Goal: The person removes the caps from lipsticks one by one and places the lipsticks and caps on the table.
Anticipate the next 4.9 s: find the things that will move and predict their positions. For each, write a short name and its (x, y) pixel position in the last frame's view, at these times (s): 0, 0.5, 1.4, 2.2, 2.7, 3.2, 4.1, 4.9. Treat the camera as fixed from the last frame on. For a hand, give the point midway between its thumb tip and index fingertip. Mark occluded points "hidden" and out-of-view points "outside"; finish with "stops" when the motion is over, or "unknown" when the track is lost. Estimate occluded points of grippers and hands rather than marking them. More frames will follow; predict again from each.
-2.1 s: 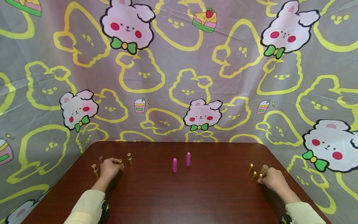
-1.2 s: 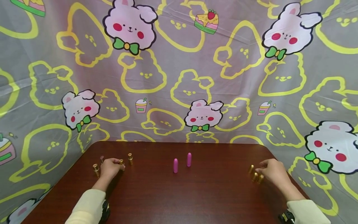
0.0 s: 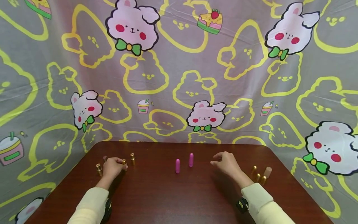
pink lipstick body: (191, 164) (191, 164) (190, 164) (194, 165) (196, 164) (195, 160) (196, 155) (194, 145)
pink lipstick cap: (191, 157) (191, 157) (192, 156) (195, 157) (197, 155) (199, 152) (203, 149) (204, 142)
left hand: (124, 166) (124, 166) (124, 166) (124, 166) (124, 166) (124, 166) (122, 155) (141, 144)
right hand: (212, 161) (197, 159) (190, 159) (193, 160) (195, 159) (196, 156) (200, 151) (203, 142)

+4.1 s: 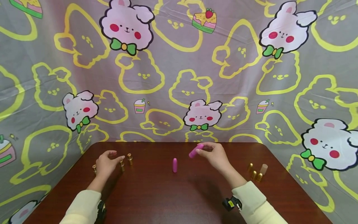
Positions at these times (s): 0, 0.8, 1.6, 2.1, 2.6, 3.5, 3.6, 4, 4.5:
pink lipstick body: (192, 154) (191, 144) (187, 140) (182, 140) (178, 141) (177, 143) stops
pink lipstick cap: (199, 147) (201, 141) (198, 139) (193, 139) (190, 139) (189, 141) stops
left hand: (118, 155) (138, 144) (168, 142) (179, 142) (181, 141) (181, 143) stops
right hand: (196, 150) (199, 141) (196, 138) (191, 138) (189, 139) (188, 141) stops

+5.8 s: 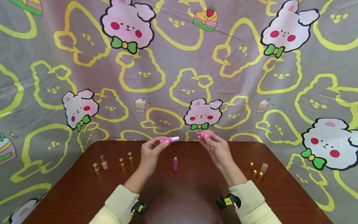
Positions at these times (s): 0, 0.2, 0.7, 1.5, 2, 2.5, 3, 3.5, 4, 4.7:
pink lipstick body: (168, 140) (163, 138) (156, 141) (145, 144) (140, 145) (132, 146) (128, 148) (122, 150) (117, 151) (112, 156)
pink lipstick cap: (206, 134) (213, 135) (220, 137) (232, 142) (244, 145) (255, 147) (264, 150) (270, 154) (274, 159) (276, 167)
left hand: (169, 141) (162, 140) (155, 142) (144, 146) (140, 145) (132, 146) (127, 150) (122, 153) (117, 152) (112, 157)
right hand: (201, 135) (211, 134) (217, 137) (229, 141) (241, 145) (253, 146) (262, 149) (265, 154) (270, 160) (275, 169)

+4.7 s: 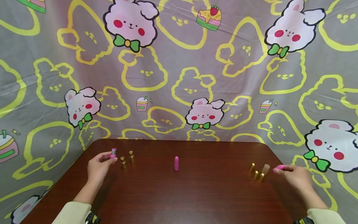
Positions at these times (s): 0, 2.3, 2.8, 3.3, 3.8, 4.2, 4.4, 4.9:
pink lipstick body: (113, 154) (114, 170) stops
pink lipstick cap: (279, 168) hidden hidden (271, 180) stops
left hand: (113, 156) (113, 170) stops

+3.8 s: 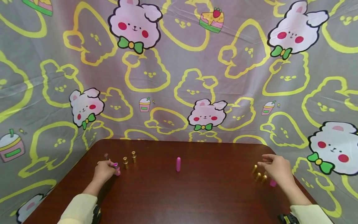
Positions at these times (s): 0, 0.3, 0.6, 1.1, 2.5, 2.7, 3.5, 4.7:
pink lipstick body: (178, 169) (178, 169) (178, 169) (178, 169) (179, 169) (179, 169) (185, 162) (196, 141)
pink lipstick cap: (178, 161) (178, 161) (178, 161) (178, 161) (179, 160) (180, 161) (188, 154) (204, 135)
left hand: (116, 171) (116, 171) (116, 172) (116, 171) (117, 172) (117, 171) (116, 171) (119, 155)
right hand: (261, 161) (237, 158) (221, 157) (198, 158) (177, 164) (178, 164) (186, 157) (202, 136)

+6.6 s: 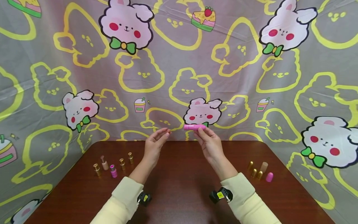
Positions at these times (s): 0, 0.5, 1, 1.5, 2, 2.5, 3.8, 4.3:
pink lipstick body: (189, 128) (184, 129) (181, 130) (179, 132) (172, 131) (165, 134) (151, 143) (149, 148)
pink lipstick cap: (200, 128) (195, 129) (192, 130) (191, 131) (204, 129) (211, 135) (234, 152) (237, 163)
left hand: (167, 132) (180, 130) (182, 131) (180, 131) (170, 131) (164, 136) (150, 144) (149, 150)
right hand: (199, 128) (195, 129) (192, 130) (191, 130) (203, 129) (209, 135) (232, 154) (235, 166)

